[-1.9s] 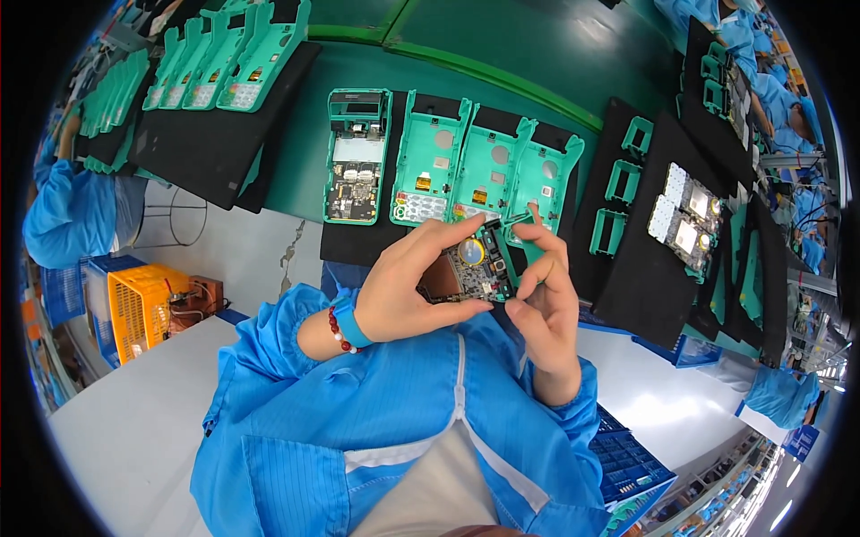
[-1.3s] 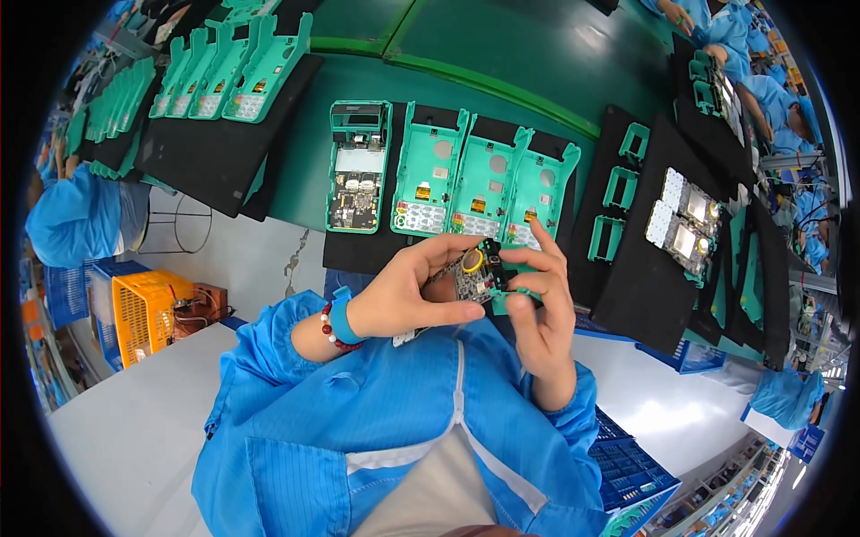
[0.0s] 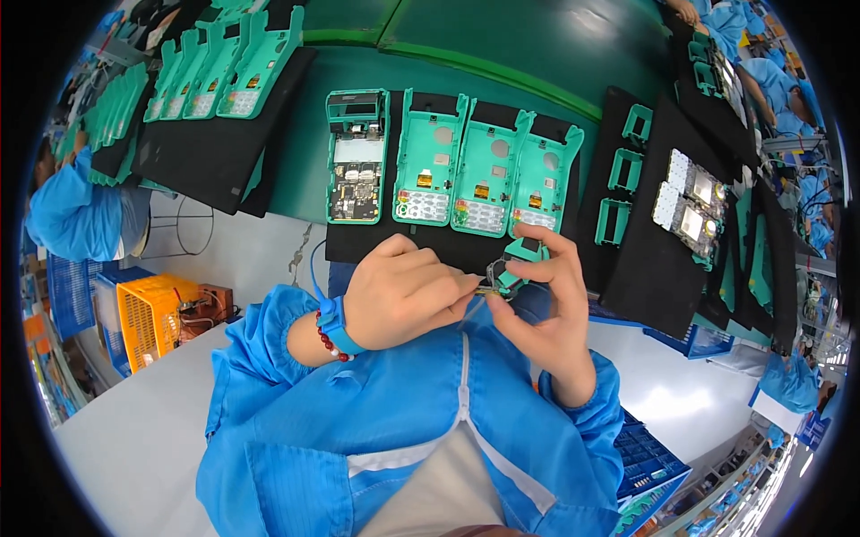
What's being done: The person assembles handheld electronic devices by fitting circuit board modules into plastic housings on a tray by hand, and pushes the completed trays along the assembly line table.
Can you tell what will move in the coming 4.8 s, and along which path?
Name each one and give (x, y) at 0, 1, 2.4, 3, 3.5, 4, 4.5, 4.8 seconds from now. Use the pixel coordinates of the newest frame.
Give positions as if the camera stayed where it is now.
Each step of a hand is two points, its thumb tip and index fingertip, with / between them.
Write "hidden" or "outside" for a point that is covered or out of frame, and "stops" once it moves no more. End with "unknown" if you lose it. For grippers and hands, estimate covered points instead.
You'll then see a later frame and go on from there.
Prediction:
circuit board module with green end bracket: (486, 282) (478, 286) (461, 196) (432, 188) (429, 194) (429, 182) (415, 152) (416, 153)
green keypad housing: (430, 161) (430, 161) (430, 161) (430, 161) (430, 161) (423, 176) (415, 157) (395, 212)
left hand: (462, 298)/(470, 285) (457, 306)/(467, 297) (402, 267)/(416, 251) (398, 263)/(410, 252) (395, 263)/(404, 252) (403, 264)/(417, 236) (373, 228)/(383, 199) (307, 225)/(345, 204)
right hand: (492, 303)/(512, 264) (495, 308)/(495, 291) (470, 195)/(492, 154) (435, 175)/(461, 138) (430, 175)/(449, 138) (433, 139)/(457, 110) (475, 164)/(510, 114) (416, 243)/(446, 183)

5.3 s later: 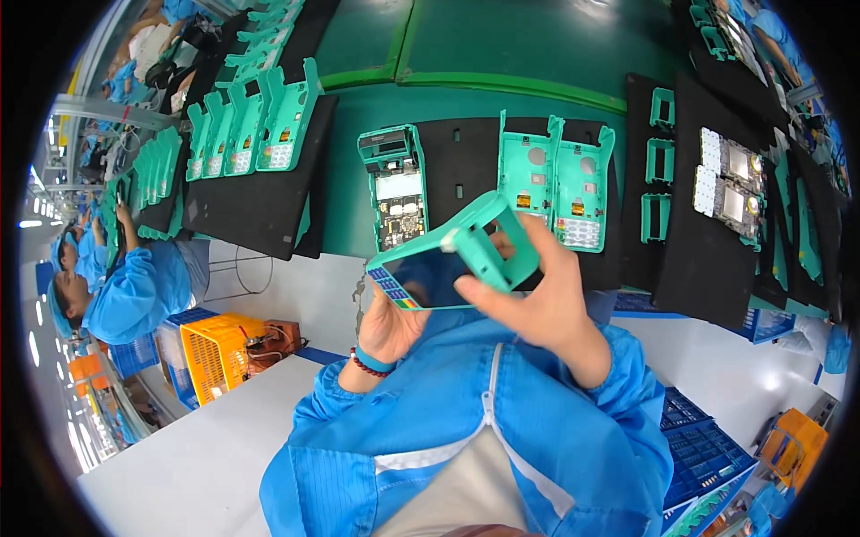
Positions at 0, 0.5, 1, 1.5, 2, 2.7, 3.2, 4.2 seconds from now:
circuit board module with green end bracket: (728, 201) (728, 201) (728, 201) (567, 255) (548, 285) (559, 305) (551, 325) (532, 213)
green keypad housing: (450, 255) (463, 185) stops
left hand: (372, 274)/(404, 257) (458, 255)/(466, 229) (506, 292)/(515, 277) (568, 314)/(541, 213) (543, 318)/(541, 239) (540, 324)/(560, 277) (549, 305)/(569, 295) (503, 295)/(517, 280)
right hand: (466, 286)/(493, 216) (571, 299)/(569, 273) (748, 237)/(730, 233) (578, 296)/(571, 302) (576, 301)/(586, 274) (564, 327)/(601, 247) (568, 352)/(581, 284) (534, 201)/(560, 152)

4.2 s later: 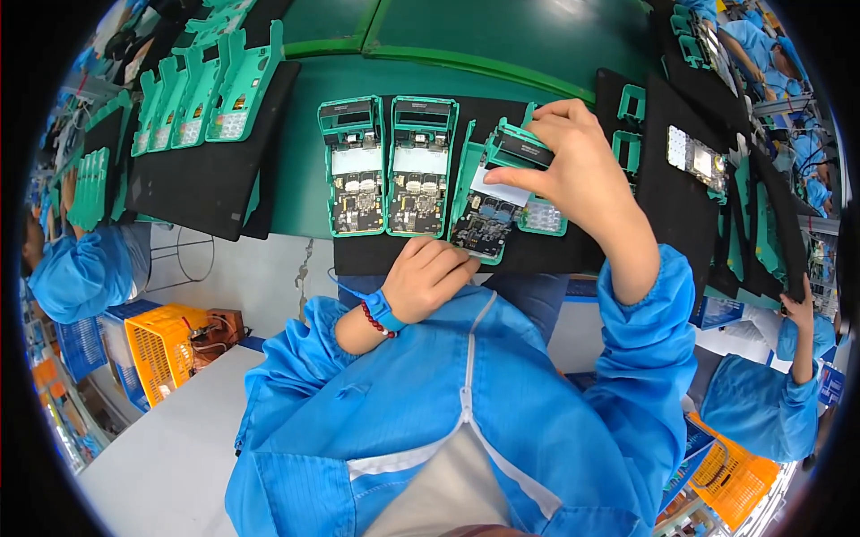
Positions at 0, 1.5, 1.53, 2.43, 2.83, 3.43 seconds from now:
circuit board module with green end bracket: (499, 192) hidden hidden (471, 190) (484, 188) (484, 188)
circuit board module with green end bracket: (699, 160) (699, 160) (699, 160) (699, 160) (643, 171) (492, 231)
green keypad housing: (478, 188) (460, 226) (459, 230) (470, 193) (484, 191) (484, 191)
black foam tray: (681, 197) (681, 197) (681, 197) (681, 197) (681, 197) (661, 201)
left hand: (459, 278)/(475, 262) (356, 230)/(400, 208) (357, 235)/(404, 217) (463, 267)/(485, 245) (494, 277)/(481, 193) (490, 297)/(466, 201)
right hand: (498, 181)/(526, 133) (492, 264)/(514, 184) (485, 266)/(512, 189) (692, 181)/(678, 173) (646, 191)/(634, 199) (676, 286)/(705, 289)

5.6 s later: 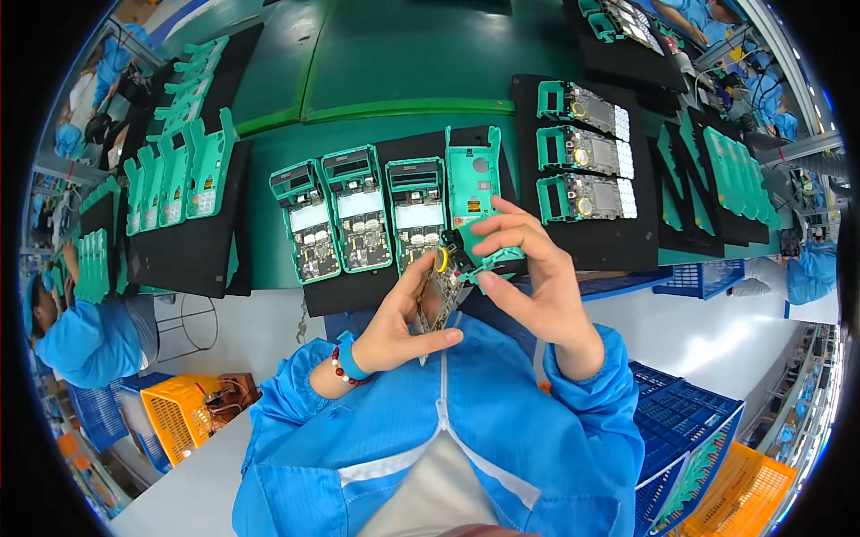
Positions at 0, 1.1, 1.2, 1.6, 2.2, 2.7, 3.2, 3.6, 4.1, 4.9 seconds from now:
circuit board module with green end bracket: (450, 279) (459, 284) (464, 285) (489, 299) (489, 312) (517, 207) (485, 212) (481, 212) (480, 220) hidden
green keypad housing: (474, 181) (474, 181) (474, 181) (474, 181) (474, 181) (474, 181) (474, 181) (485, 206) (484, 220) (469, 274)
left hand: (455, 337)/(435, 250) (469, 324)/(449, 245) (469, 327)/(454, 246) (472, 323)/(478, 283) (481, 295)/(497, 278) (459, 280)/(469, 270) (457, 284)/(464, 276) (453, 279)/(477, 259) (478, 287)/(495, 257) (362, 290)/(404, 275)
right hand: (484, 283)/(478, 253) (495, 299)/(495, 275) (496, 308)/(508, 249) (493, 325)/(523, 243) (509, 340)/(521, 271) (531, 207)/(552, 173) (489, 201)/(504, 160) (468, 186)/(486, 146) (473, 183)/(486, 152) (457, 304)/(491, 237)

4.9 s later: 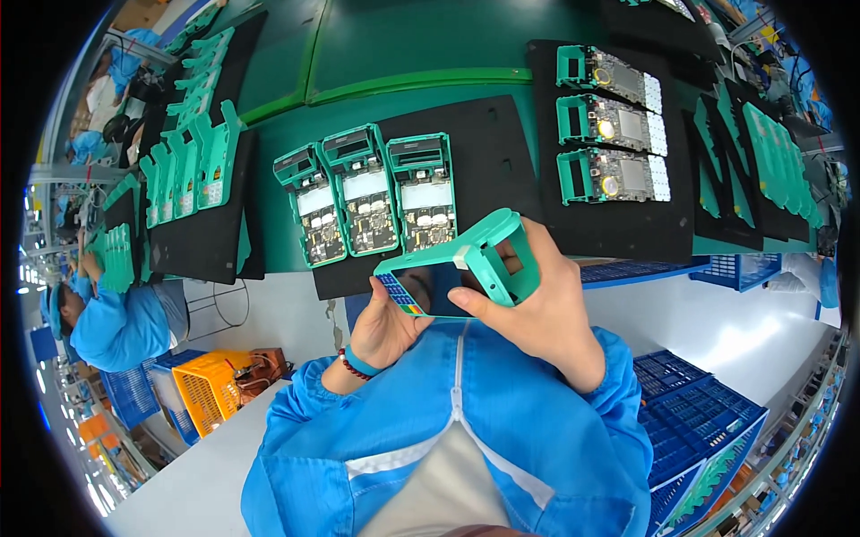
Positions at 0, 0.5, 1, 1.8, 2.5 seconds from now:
circuit board module with green end bracket: (363, 188) (363, 188) (363, 188) (363, 197) (335, 166)
circuit board module with green end bracket: (425, 196) (425, 196) (425, 196) (428, 206) (407, 133)
circuit board module with green end bracket: hidden hidden (502, 232) (484, 192) (455, 87)
green keypad housing: (363, 191) (363, 191) (363, 191) (363, 200) (335, 169)
green keypad housing: (425, 199) (425, 199) (425, 199) (428, 209) (408, 136)
green keypad housing: (457, 268) (456, 273) (493, 236) (472, 194) (440, 91)
green housing with fitted circuit board: (313, 204) (313, 204) (313, 204) (313, 213) (291, 212)
black foam tray: (425, 200) (425, 200) (425, 200) (412, 214) (398, 160)
left hand: (370, 274)/(413, 258) (369, 277)/(416, 271) (463, 328)/(480, 298) (296, 220)/(318, 211) (306, 232)/(318, 202)
right hand: (457, 296)/(498, 221) (457, 298)/(502, 222) (519, 235)/(536, 192) (496, 207)/(524, 171) (564, 78)/(525, 75)

